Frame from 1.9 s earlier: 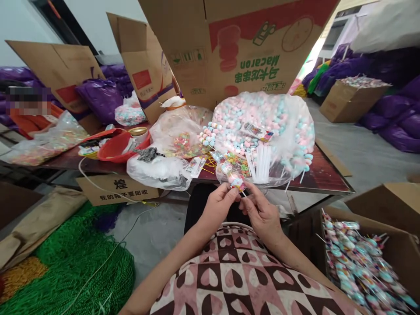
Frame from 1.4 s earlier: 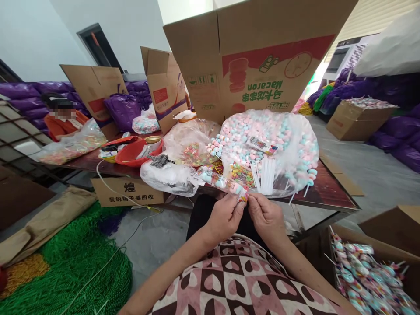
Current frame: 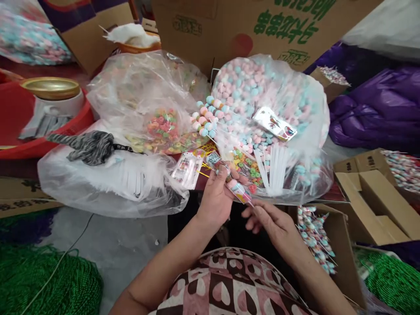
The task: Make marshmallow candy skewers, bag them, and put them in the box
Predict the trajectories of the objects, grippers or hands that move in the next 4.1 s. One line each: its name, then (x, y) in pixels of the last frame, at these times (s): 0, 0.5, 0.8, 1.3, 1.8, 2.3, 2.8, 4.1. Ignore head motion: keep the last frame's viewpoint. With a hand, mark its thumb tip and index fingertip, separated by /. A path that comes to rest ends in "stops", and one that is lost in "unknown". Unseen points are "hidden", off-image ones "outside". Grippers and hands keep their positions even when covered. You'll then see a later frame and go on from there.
wrapped marshmallow skewer: (233, 184) (249, 199) (259, 222) (297, 232) (274, 202) (291, 208) (275, 198) (194, 175)
left hand: (228, 164)/(230, 166) (279, 218)/(280, 224) (297, 249)/(297, 245) (367, 276)/(315, 216) (312, 228)/(302, 231) (301, 227)/(287, 233) (272, 210)/(267, 223) (204, 186)/(206, 193)
right hand: (254, 206)/(246, 206) (277, 241)/(265, 244) (295, 260)/(280, 266) (311, 270)/(289, 268) (305, 239)/(286, 249) (294, 214)/(276, 203) (273, 205)/(265, 197) (219, 168)/(219, 169)

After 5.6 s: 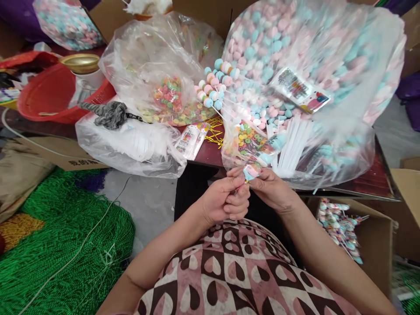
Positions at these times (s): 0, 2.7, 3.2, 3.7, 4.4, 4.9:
wrapped marshmallow skewer: (255, 170) (342, 201) hidden hidden hidden hidden
clear printed candy wrapper: hidden hidden (194, 137) (189, 140) (251, 157) (278, 184)
left hand: (248, 175)/(239, 194) (277, 191)/(288, 179) (216, 150)/(219, 146) (184, 135)/(182, 136) (228, 165)/(236, 164) (262, 182)/(253, 187)
right hand: (247, 179)/(237, 177) (345, 204)/(342, 208) unknown

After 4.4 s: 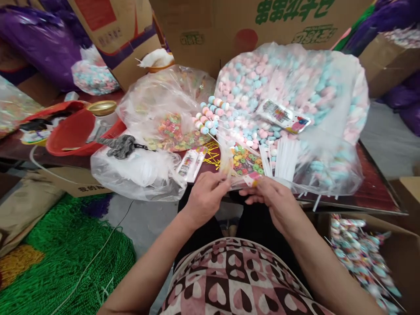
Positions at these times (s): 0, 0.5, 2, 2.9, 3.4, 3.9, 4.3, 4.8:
pastel marshmallow skewer: hidden hidden hidden (406, 165) (330, 163) (284, 166) (259, 169) (289, 199)
clear printed candy wrapper: (241, 181) (270, 205) (283, 202) (252, 187) (264, 197) (265, 202) (261, 208) (236, 187)
left hand: (224, 187)/(232, 186) (258, 203)/(251, 209) (264, 189)/(252, 204) (237, 180)/(237, 195) (245, 187)/(240, 202) (247, 191)/(245, 204) (254, 197)/(249, 209) (221, 178)/(224, 197)
right hand: (254, 179)/(244, 181) (276, 202)/(273, 200) (360, 180)/(353, 177) (411, 202)/(408, 200) (316, 205)/(312, 204) (293, 202)/(289, 202) (273, 203)/(270, 206) (313, 227)/(306, 223)

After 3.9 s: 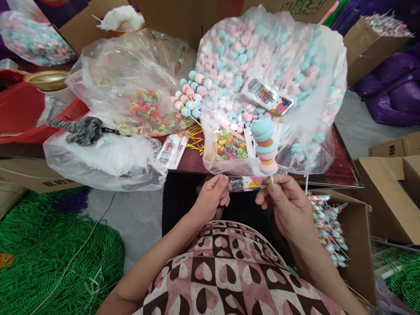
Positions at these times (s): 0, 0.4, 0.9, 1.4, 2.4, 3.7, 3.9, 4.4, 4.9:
pastel marshmallow skewer: (265, 148) (241, 152) (268, 180) (261, 184) (254, 189) (220, 177) (218, 173) (219, 175) (212, 176)
clear printed candy wrapper: (245, 184) (241, 190) (219, 171) (224, 173) (227, 182) (206, 166) (202, 159) (204, 161) (194, 161)
left hand: (229, 175)/(227, 188) (235, 181)/(231, 192) (203, 164)/(206, 182) (206, 165)/(212, 179) (216, 171)/(213, 181) (211, 159)/(218, 154) (220, 161)/(225, 165) (213, 155)/(221, 159) (195, 154)/(210, 147)
right hand: (271, 182)/(268, 183) (253, 185)/(251, 187) (287, 204)/(282, 201) (286, 206)/(281, 205) (288, 204)/(282, 203) (240, 198)/(239, 198) (237, 195)/(235, 197) (238, 193)/(233, 196) (234, 195)/(229, 199)

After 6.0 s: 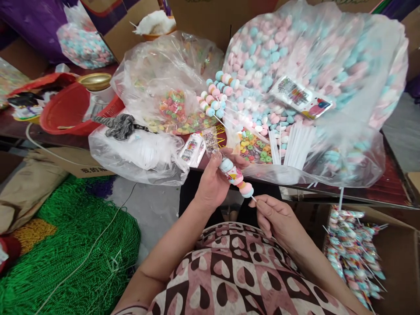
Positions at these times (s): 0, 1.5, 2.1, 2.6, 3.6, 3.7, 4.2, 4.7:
pastel marshmallow skewer: (236, 177) (232, 175) (227, 162) (230, 168) (249, 164) (249, 162) (261, 167) (252, 165)
clear printed candy wrapper: (223, 161) (222, 165) (220, 153) (224, 161) (251, 156) (251, 155) (266, 162) (254, 159)
left hand: (221, 150)/(231, 153) (232, 160)/(238, 159) (263, 185)/(258, 181) (245, 167)/(249, 170) (251, 180)/(246, 190) (252, 179)/(244, 192) (256, 179)/(252, 184) (253, 178)/(248, 184)
right hand: (255, 199)/(248, 205) (252, 198)/(247, 203) (253, 195)/(250, 207) (256, 196)/(248, 200) (257, 180)/(251, 177) (257, 179)/(252, 178) (261, 188)/(258, 191) (260, 183)/(258, 178)

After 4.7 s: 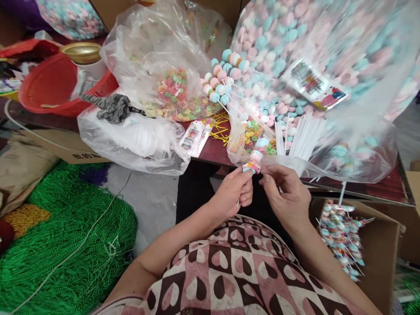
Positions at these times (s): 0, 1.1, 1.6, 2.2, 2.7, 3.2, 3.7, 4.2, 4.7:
clear printed candy wrapper: (259, 150) (262, 159) (260, 158) (255, 153) (261, 158) (255, 156) (256, 156) (254, 155) (261, 153)
left hand: (258, 170)/(251, 176) (256, 170)/(256, 166) (255, 170)/(256, 179) (254, 172)/(254, 162) (257, 172)/(257, 178) (255, 173)/(258, 167) (255, 171)/(255, 162) (254, 169)/(254, 164) (257, 173)/(258, 162)
right hand: (264, 175)/(262, 171) (260, 178)/(255, 180) (263, 175)/(259, 172) (259, 170)/(257, 170) (264, 172)/(259, 174) (258, 175)/(254, 170) (263, 173)/(258, 174) (268, 171)/(261, 167) (262, 171)/(258, 165)

